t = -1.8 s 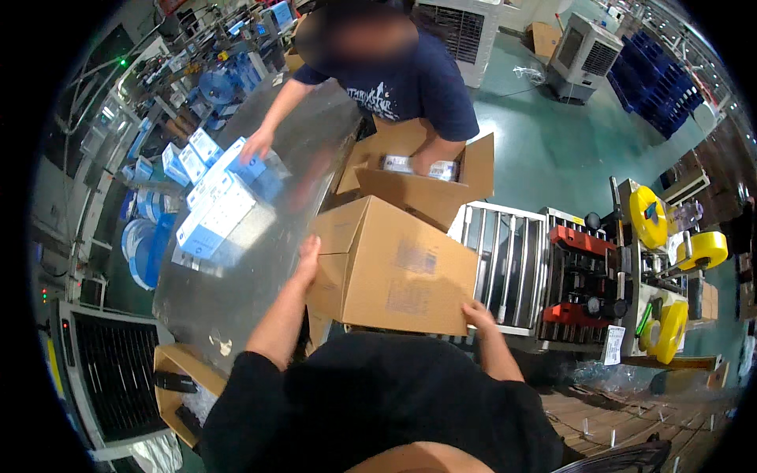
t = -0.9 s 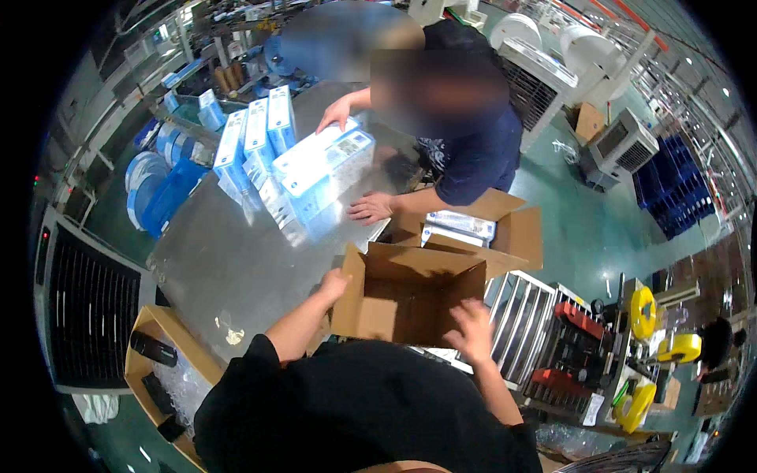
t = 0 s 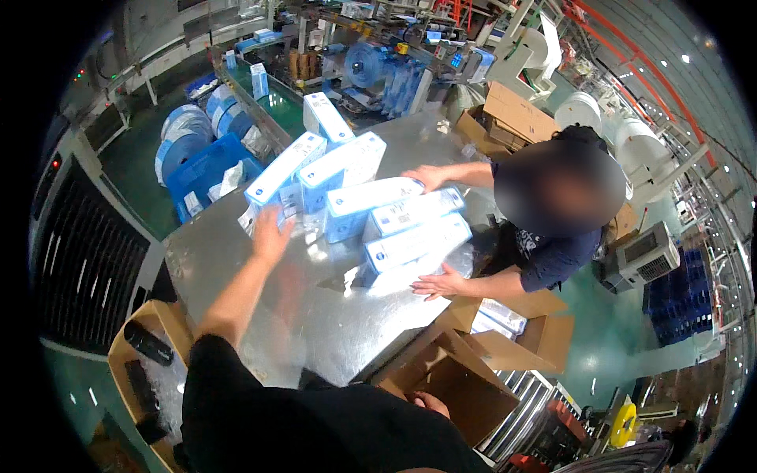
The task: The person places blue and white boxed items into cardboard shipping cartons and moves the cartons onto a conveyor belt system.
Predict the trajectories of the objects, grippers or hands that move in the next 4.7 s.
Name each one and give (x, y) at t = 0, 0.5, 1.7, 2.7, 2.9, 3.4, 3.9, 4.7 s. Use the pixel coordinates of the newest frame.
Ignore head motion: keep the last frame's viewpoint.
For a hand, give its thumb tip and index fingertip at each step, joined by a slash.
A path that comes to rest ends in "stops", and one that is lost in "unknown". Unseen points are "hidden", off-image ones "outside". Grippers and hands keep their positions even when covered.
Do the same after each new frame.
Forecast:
brown cardboard carton: (450, 384) (461, 401) (437, 393) (437, 393) (437, 393) (442, 387) (449, 390) (461, 373)
bunch of three blue and white boxes: (317, 163) (353, 162) (372, 257) (474, 306) (510, 388) (441, 387) stops
bunch of three blue and white boxes: hidden hidden hidden (370, 173) (370, 173) (370, 173) (370, 173) (374, 188)
left hand: (292, 223)/(280, 209) (350, 170)/(326, 153) (335, 277)/(342, 238) (377, 387)/(395, 354) (395, 383)/(413, 346) (343, 391)/(338, 375) (352, 287)/(347, 269) (392, 183)/(395, 159)
right hand: (417, 400)/(418, 395) (441, 398)/(443, 396) (372, 300)/(382, 275) (513, 402)/(522, 362) (533, 435)/(544, 383) (448, 383)/(456, 375) (443, 359)/(446, 355) (445, 287)/(456, 241)

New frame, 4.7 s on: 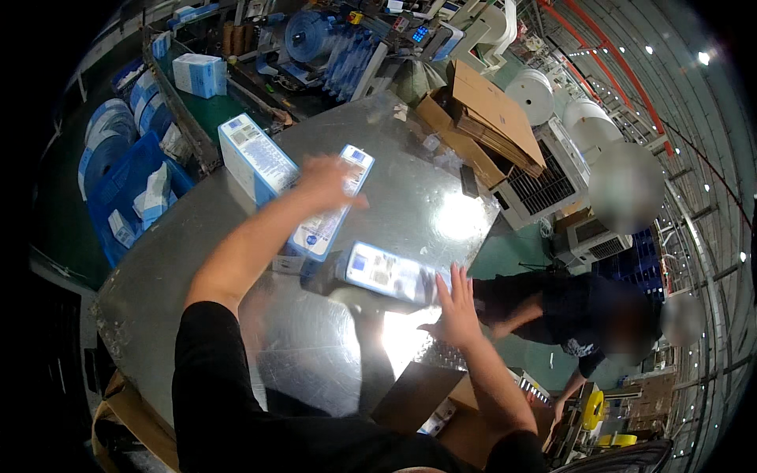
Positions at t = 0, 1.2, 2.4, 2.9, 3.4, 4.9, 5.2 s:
brown cardboard carton: (444, 408) (444, 408) (445, 431) (435, 408) (431, 393) (455, 429) (460, 431)
bunch of three blue and white boxes: (329, 213) (337, 393) (433, 420) (441, 417) (441, 417) (441, 417) hidden
left hand: (352, 203)/(353, 167) (286, 413)/(282, 382) (189, 468)/(184, 470) outside outside (393, 438)/(410, 416) (392, 419)/(398, 388)
right hand: (424, 326)/(437, 277) (385, 414)/(370, 377) (427, 447)/(431, 429) (439, 426)/(434, 427) (439, 410)/(464, 387) (444, 437)/(447, 427) (442, 436)/(458, 421)

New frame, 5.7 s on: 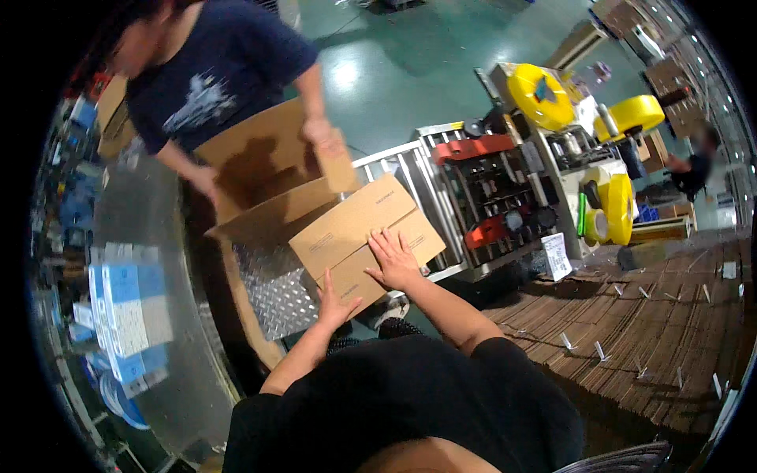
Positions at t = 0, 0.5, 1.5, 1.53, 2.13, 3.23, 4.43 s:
brown cardboard carton: (367, 242) (474, 182) (531, 311) (531, 311) hidden hidden hidden
brown cardboard carton: hidden hidden hidden hidden (421, 437) (334, 327) (290, 300)
left hand: (358, 302)/(324, 270) (435, 233)/(410, 195) (309, 314)/(304, 302) (307, 315)/(302, 303) (280, 367)/(269, 364) (338, 399)/(320, 350) (231, 319)/(220, 314)
right hand: (368, 272)/(372, 238) (447, 215)/(458, 193) unknown

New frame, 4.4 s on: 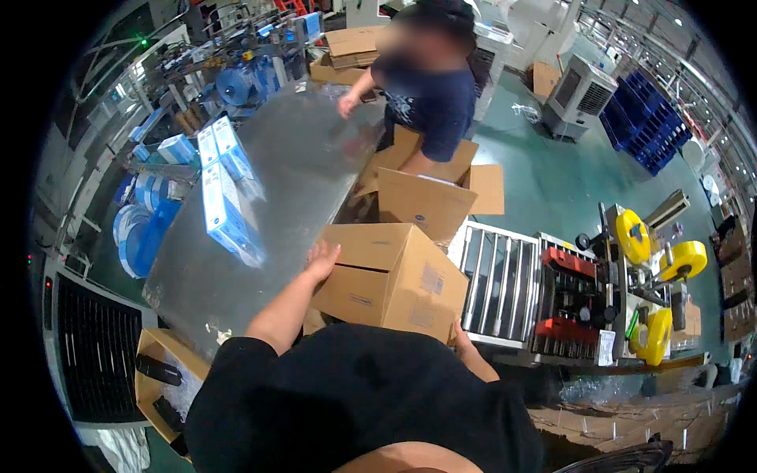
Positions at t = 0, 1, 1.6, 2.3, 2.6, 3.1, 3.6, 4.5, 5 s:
brown cardboard carton: (388, 278) (394, 273) (395, 266) (396, 260) (396, 261) (397, 260) (401, 270) (404, 281) (405, 285)
bunch of three blue and white boxes: (227, 210) (227, 210) (227, 210) (227, 210) (227, 210) (227, 210) (212, 207) (244, 164) (271, 210)
left hand: (340, 248)/(325, 242) (328, 261)/(321, 247) (340, 251)/(339, 246) (341, 251)/(340, 246) (343, 249)/(341, 244) (343, 246)/(342, 242) (242, 244)/(213, 225) (225, 168)/(211, 153) (254, 236)/(245, 204)
right hand: (462, 319)/(468, 325) (461, 287)/(468, 267) (403, 336)/(401, 326) (407, 315)/(405, 310) (406, 316)/(406, 312) (407, 315)/(406, 310) (377, 303)/(379, 292) (383, 272)/(388, 271) (299, 238)/(320, 228)

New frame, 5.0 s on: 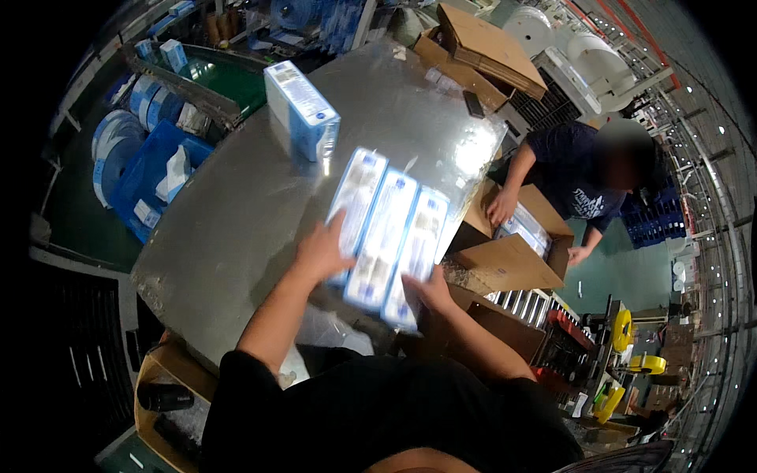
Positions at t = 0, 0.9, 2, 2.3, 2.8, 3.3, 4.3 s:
brown cardboard carton: (479, 331) (479, 331) (472, 321) (485, 328) (479, 326) (477, 308) (483, 317)
bunch of three blue and white boxes: (384, 239) (519, 292) (452, 319) (473, 329) (473, 329) hidden hidden
bunch of three blue and white boxes: (302, 109) (302, 109) (302, 109) (302, 109) (309, 119) (313, 119) (356, 296)
left hand: (348, 262)/(339, 209) (411, 351)/(409, 322) (359, 366)/(348, 354) (336, 293)/(325, 282) (322, 89)/(308, 76) (331, 86)/(311, 77) (315, 241)/(295, 228)
right hand: (404, 277)/(418, 264) (517, 335)/(520, 301) (442, 299)/(442, 298) (440, 347)/(439, 343) (475, 351)/(479, 346) (458, 319)/(461, 306) (400, 295)/(393, 281)

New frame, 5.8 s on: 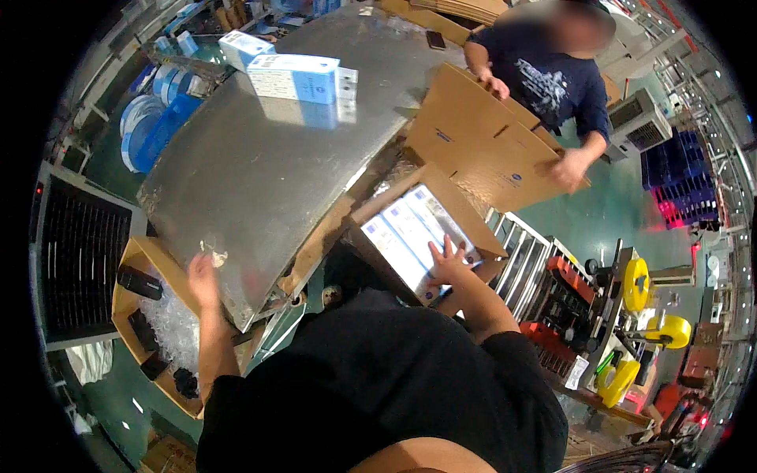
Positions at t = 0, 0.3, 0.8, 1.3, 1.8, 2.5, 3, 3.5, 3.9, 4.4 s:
brown cardboard carton: (426, 239) (420, 238) (430, 240) (429, 242) (429, 245) (424, 243) (422, 245) (437, 253) (526, 271) (555, 286)
left hand: (208, 258)/(201, 253) (213, 338)/(199, 339) (186, 336)/(185, 337) (221, 341)/(219, 341) (245, 255)/(249, 249) (357, 247)/(345, 223) (387, 251)/(404, 221) (402, 264)/(396, 233) (497, 289)/(502, 251) (538, 304)/(550, 272)
right hand: (429, 286)/(430, 245) (394, 274)/(399, 263) (419, 280)/(423, 273) (421, 280)/(427, 272) (382, 269)/(387, 253) (453, 251)/(459, 258) (460, 241)/(473, 222) (452, 283)/(470, 264) (527, 283)/(541, 272) (540, 309)/(553, 308)

